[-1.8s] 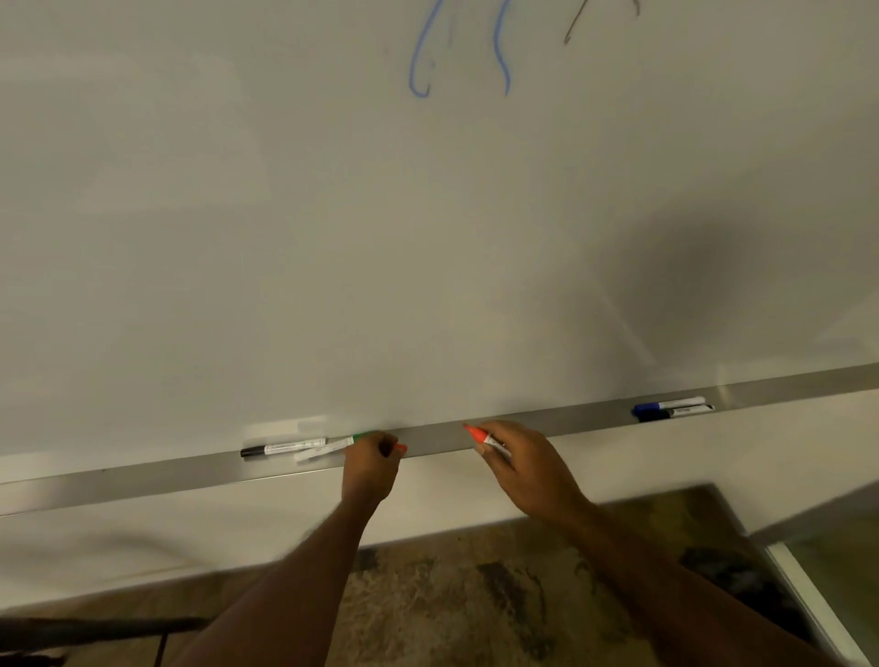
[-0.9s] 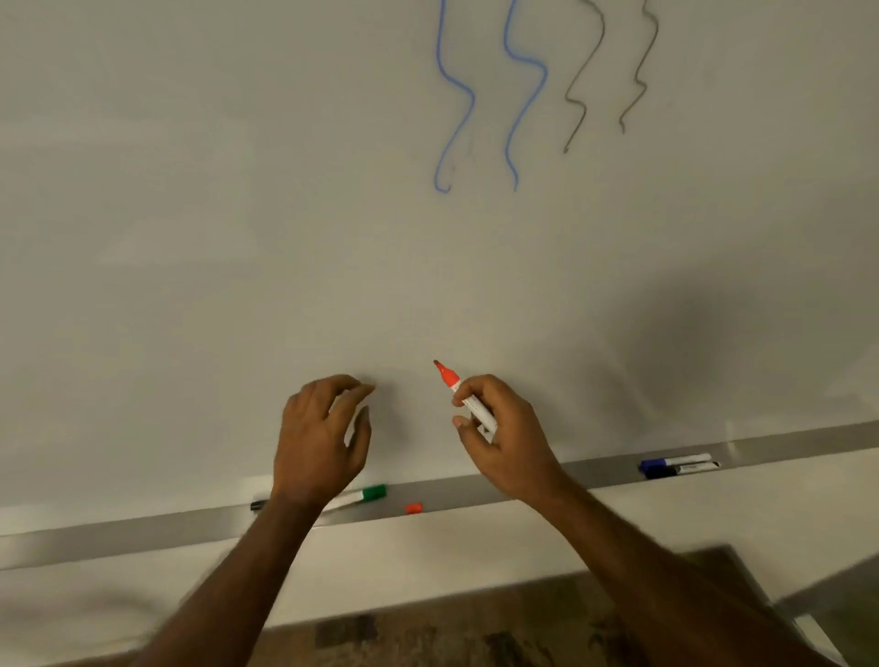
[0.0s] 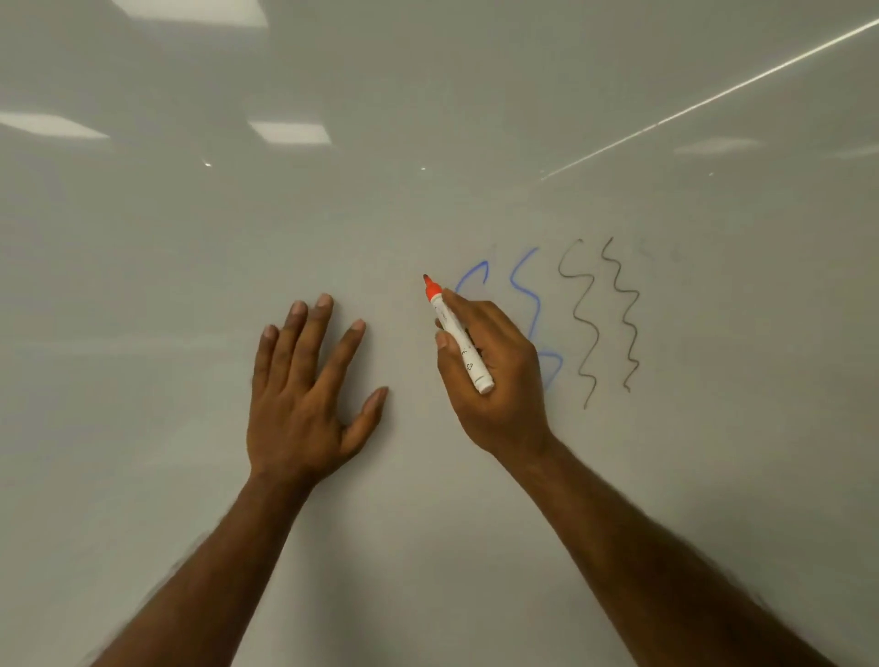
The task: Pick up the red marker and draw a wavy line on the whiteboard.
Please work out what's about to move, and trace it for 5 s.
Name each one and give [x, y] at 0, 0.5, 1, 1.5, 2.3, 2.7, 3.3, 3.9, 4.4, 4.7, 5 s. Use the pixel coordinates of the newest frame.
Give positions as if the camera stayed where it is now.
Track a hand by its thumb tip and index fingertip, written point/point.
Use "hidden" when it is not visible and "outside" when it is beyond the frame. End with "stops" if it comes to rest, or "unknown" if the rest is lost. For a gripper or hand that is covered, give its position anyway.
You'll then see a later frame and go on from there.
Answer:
red marker: [459, 337] [474, 506] [450, 332] [468, 501] outside outside outside outside outside outside outside
left hand: [376, 381]/[347, 318] [375, 382]/[348, 320] [369, 406]/[344, 345] [367, 448]/[344, 389] outside outside outside outside outside outside outside
right hand: [444, 332]/[442, 299] [462, 499]/[449, 461] [433, 335]/[430, 290] [457, 500]/[447, 454] outside outside outside outside outside outside outside

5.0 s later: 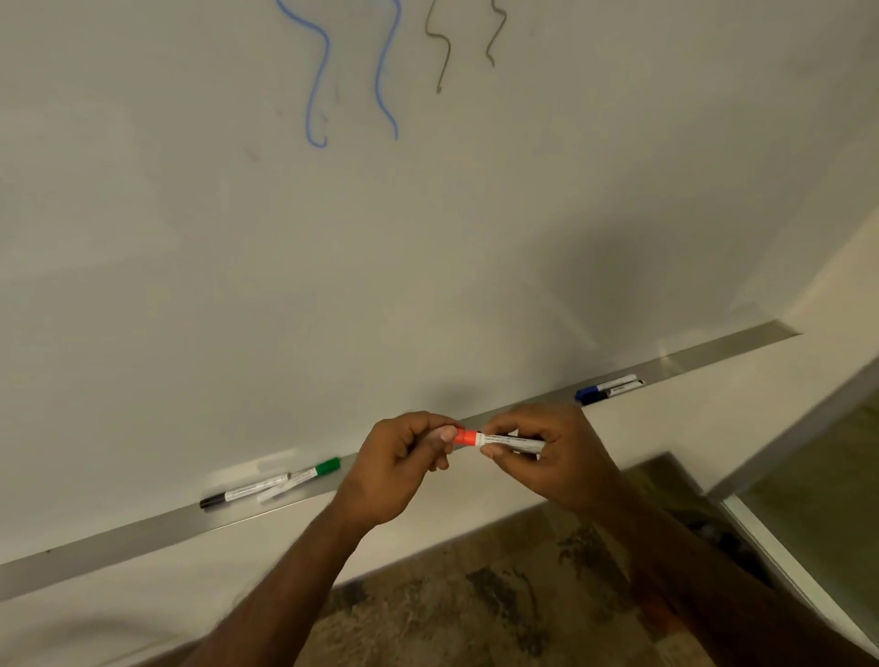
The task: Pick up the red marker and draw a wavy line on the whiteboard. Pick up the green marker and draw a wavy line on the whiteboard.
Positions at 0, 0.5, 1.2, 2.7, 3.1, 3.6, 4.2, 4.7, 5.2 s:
red marker: [500, 441] [576, 427] [628, 479] hidden hidden hidden hidden hidden hidden
red marker cap: [460, 437] [533, 418] [605, 462] hidden hidden hidden hidden hidden hidden
green marker: [299, 480] [299, 480] [299, 480] [299, 480] [299, 480] [299, 480] [299, 482] [314, 458] [363, 433]
left hand: [448, 426]/[466, 431] [518, 404]/[536, 410] [573, 459]/[570, 448] [515, 506]/[494, 485] [401, 526]/[385, 501] [287, 511]/[278, 494] [279, 529]/[273, 489] [279, 509]/[262, 480] [329, 454]/[339, 437]
right hand: [480, 445]/[477, 428] [546, 432]/[542, 414] [622, 483]/[619, 478] [609, 514]/[610, 485] [489, 516]/[481, 491] [367, 499]/[362, 476] [328, 476]/[326, 468] [322, 476]/[326, 469] [333, 448]/[334, 459]

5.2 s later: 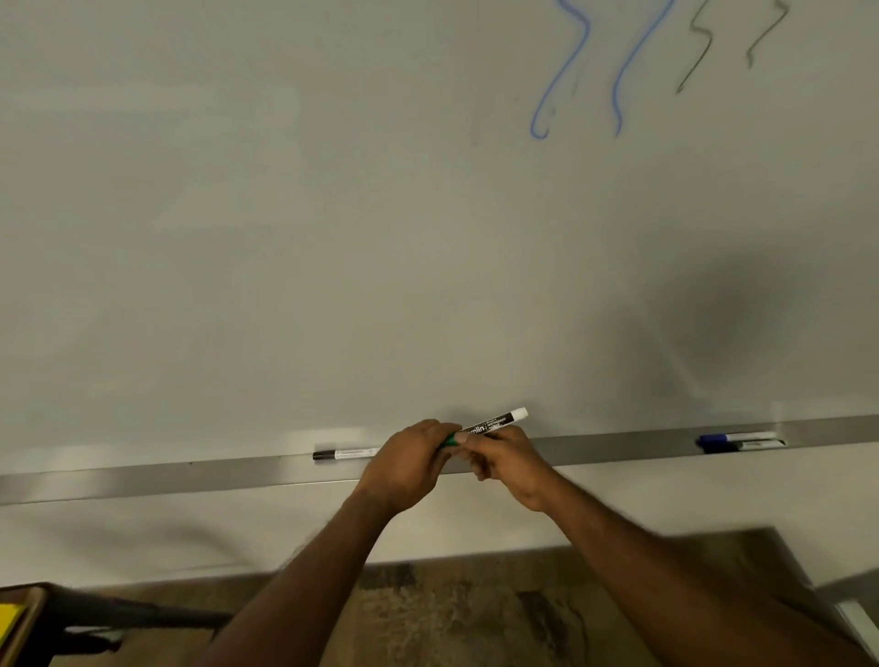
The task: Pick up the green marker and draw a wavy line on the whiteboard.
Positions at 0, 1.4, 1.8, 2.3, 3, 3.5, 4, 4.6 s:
green marker: [483, 428] [508, 424] [518, 421] [530, 410] [536, 281] outside outside [563, 47]
green marker cap: [449, 441] hidden [423, 451] [433, 469] [432, 452] stops
left hand: [453, 441]/[461, 426] [454, 453]/[448, 421] [424, 453]/[430, 436] [433, 470]/[439, 457] [392, 321]/[391, 286] [357, 9]/outside [364, 4]/outside [364, 18]/outside
right hand: [458, 436]/[456, 447] [501, 415]/[495, 425] [512, 413]/[505, 418] [524, 402]/[517, 406] [526, 273]/[515, 265] outside outside [553, 39]/[537, 22]

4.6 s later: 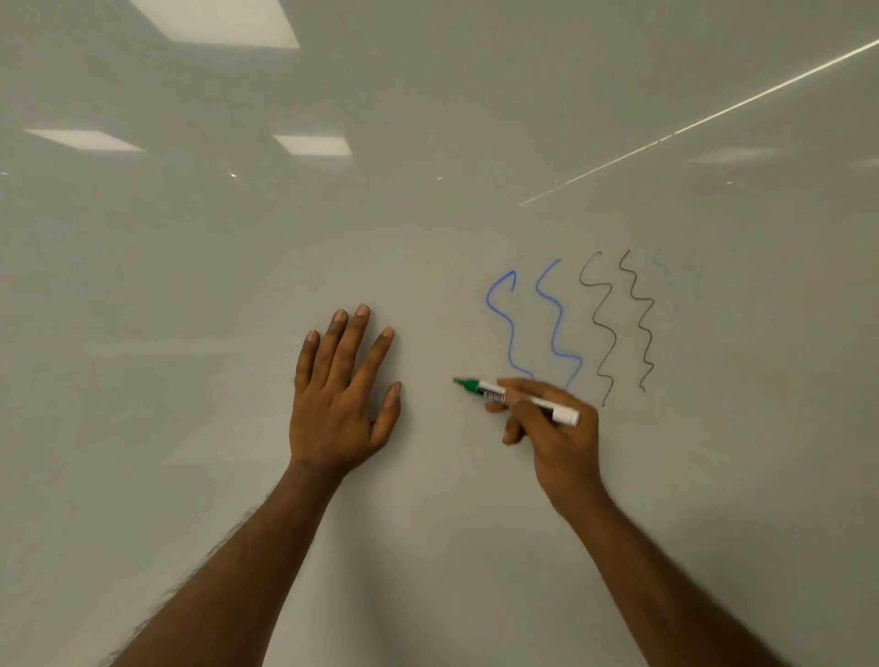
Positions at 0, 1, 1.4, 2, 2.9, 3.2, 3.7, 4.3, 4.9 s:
green marker: [518, 399] [542, 453] [551, 499] [552, 652] outside outside outside outside outside
left hand: [393, 378]/[380, 324] [398, 434]/[381, 381] [402, 468]/[386, 416] outside/[429, 624] outside outside outside outside outside
right hand: [511, 394]/[500, 387] [536, 445]/[523, 438] [560, 490]/[532, 485] [555, 636]/[532, 640] outside outside outside outside outside

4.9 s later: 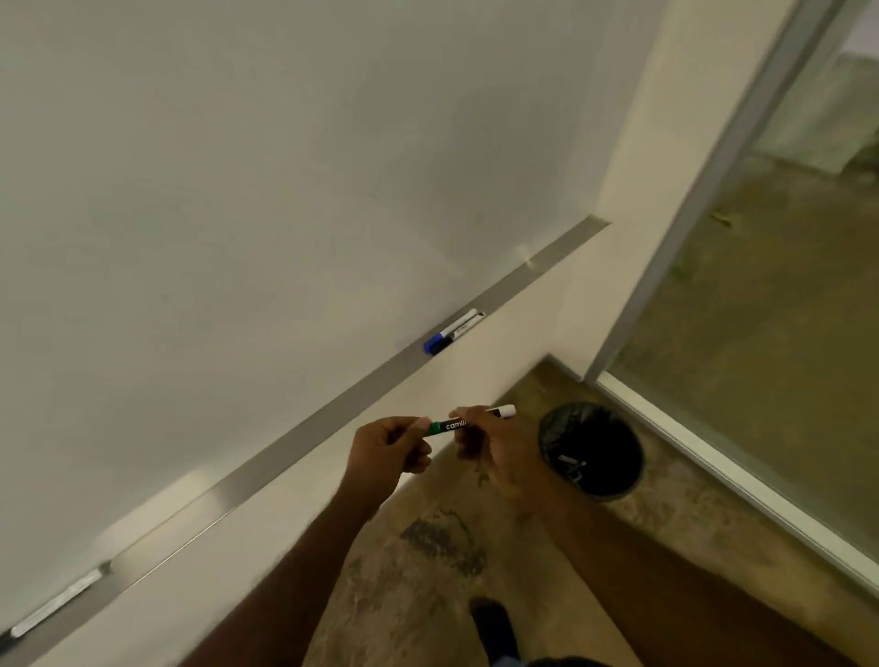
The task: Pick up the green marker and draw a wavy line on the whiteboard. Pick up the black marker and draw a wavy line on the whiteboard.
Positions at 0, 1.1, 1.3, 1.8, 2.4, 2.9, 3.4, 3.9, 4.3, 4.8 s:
green marker: [468, 421] [619, 431] hidden hidden hidden hidden hidden hidden hidden hidden
green marker cap: [433, 428] [600, 421] hidden hidden hidden hidden hidden hidden hidden hidden
black marker: [49, 608] [49, 608] [49, 608] [49, 608] [49, 608] [49, 608] [60, 601] [78, 591] [104, 584] [105, 606]
left hand: [421, 423]/[426, 426] [512, 437]/[507, 438] [498, 433]/[493, 437] [401, 466]/[396, 467] [216, 568]/[214, 561] [35, 650]/[37, 629] [12, 646]/[40, 611] [31, 629]/[50, 607] [72, 610]/[89, 579] [81, 634]/[89, 585]
right hand: [464, 408]/[454, 421] [654, 423]/[650, 438] [616, 444]/[621, 456] [484, 451]/[489, 451] [331, 514]/[333, 499] [187, 601]/[191, 581] [198, 594]/[207, 574] [192, 594]/[202, 573] [75, 619]/[70, 573] [82, 626]/[91, 587]

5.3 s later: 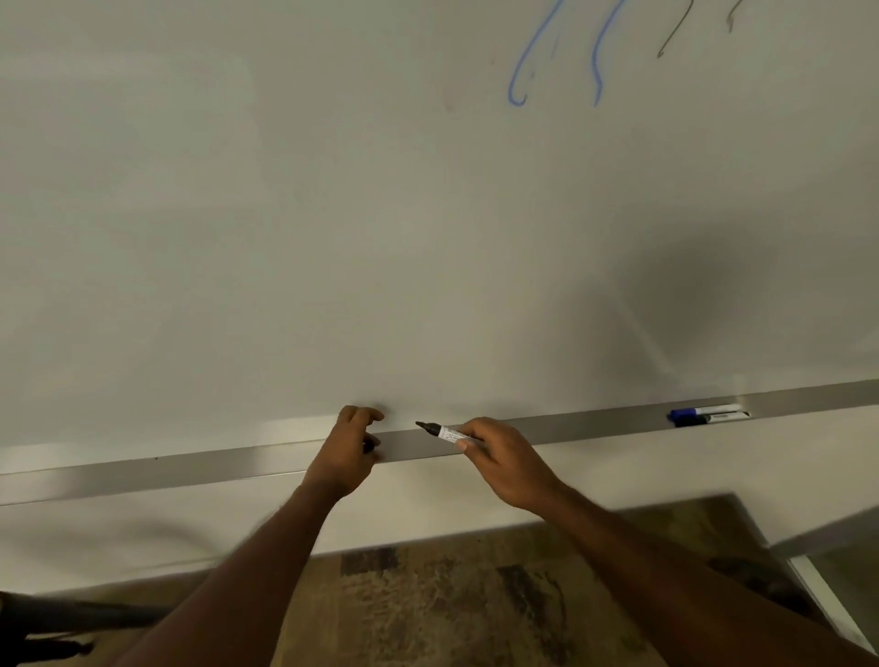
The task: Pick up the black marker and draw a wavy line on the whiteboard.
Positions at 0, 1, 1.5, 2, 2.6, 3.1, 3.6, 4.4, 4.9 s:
black marker: [453, 436] [484, 309] [499, 60] outside [495, 137] outside [553, 128] [519, 277] [514, 364]
left hand: [370, 452]/[381, 421] [395, 397]/[396, 385] [317, 104]/[298, 21] [316, 28]/outside [315, 31]/outside [314, 29]/outside [313, 36]/outside [373, 249]/[369, 199] [398, 376]/[398, 367]
right hand: [460, 438]/[456, 439] [483, 322]/[481, 309] [471, 60]/[473, 20] outside [479, 125]/[474, 77] outside [545, 115]/[538, 70] [512, 313]/[502, 282] [512, 383]/[515, 355]

